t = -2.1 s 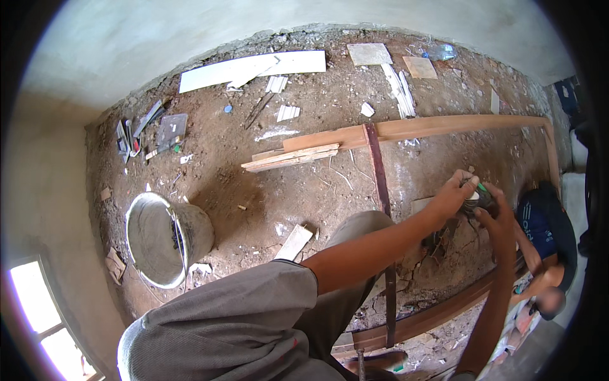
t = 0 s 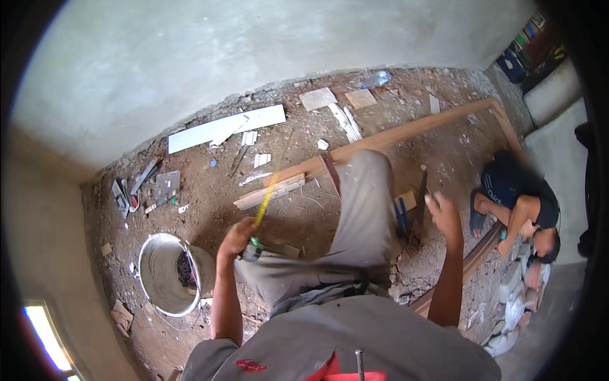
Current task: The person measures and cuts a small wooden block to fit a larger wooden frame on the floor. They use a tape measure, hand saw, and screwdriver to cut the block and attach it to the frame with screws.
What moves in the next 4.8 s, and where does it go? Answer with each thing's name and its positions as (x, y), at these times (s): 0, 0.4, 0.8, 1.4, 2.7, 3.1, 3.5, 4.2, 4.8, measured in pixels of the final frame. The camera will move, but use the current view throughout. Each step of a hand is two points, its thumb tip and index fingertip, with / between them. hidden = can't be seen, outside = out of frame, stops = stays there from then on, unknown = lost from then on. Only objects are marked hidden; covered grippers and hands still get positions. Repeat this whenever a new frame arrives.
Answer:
green tape measure with yellow blade: (252, 251) (224, 260) (222, 259) (247, 259) (318, 215) (294, 222) (326, 207) (304, 214) (321, 213)
left hand: (254, 226)/(256, 225) (235, 245)/(236, 246) (234, 248)/(234, 252) (260, 244)/(260, 250) (319, 216)/(318, 216) (293, 230)/(290, 234) (333, 208)/(331, 211) (300, 222)/(300, 225) (318, 217)/(317, 217)
right hand: (429, 198)/(432, 200) (398, 254)/(399, 257) (358, 210)/(359, 214) (340, 200)/(340, 208) (403, 157)/(398, 157) (437, 145)/(434, 144) (422, 158)/(419, 157) (448, 140)/(446, 140) (444, 139)/(443, 138)

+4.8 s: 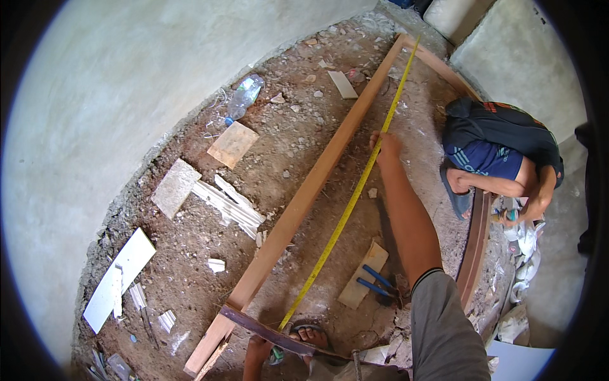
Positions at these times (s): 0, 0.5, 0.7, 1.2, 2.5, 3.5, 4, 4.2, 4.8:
green tape measure with yellow blade: (275, 355) (258, 372) (264, 372) (278, 362) outside outside stops
left hand: (275, 336)/(274, 334) (263, 367)/(262, 364) (266, 359)/(267, 357) (276, 344)/(276, 342) outside outside outside outside outside
right hand: (382, 131)/(380, 130) (380, 127)/(378, 126) (375, 130)/(373, 128) (352, 175)/(347, 174) (346, 159)/(345, 159) (343, 173)/(341, 165) (351, 149)/(353, 149) (343, 165)/(344, 158) (339, 161)/(336, 166)

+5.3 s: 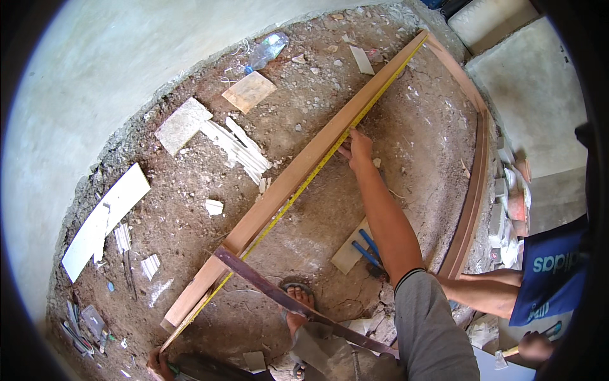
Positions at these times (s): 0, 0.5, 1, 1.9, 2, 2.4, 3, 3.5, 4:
green tape measure with yellow blade: (171, 368) (172, 369) (169, 366) (176, 356) (177, 352) (174, 344) stops
steel nail: (357, 365) (357, 365) (357, 365) (357, 365) (357, 365) (293, 337) (215, 285) (205, 275) (201, 272)
left hand: (162, 352)/(160, 351) (161, 354)/(161, 352) (167, 356)/(164, 352) (166, 338)/(163, 335) (166, 335)/(162, 331) (165, 329)/(161, 325) (164, 334)/(161, 330) (162, 338)/(160, 334) (162, 341)/(162, 337)
right hand: (352, 128)/(347, 130) (348, 126)/(347, 129) (359, 123)/(357, 123) unknown

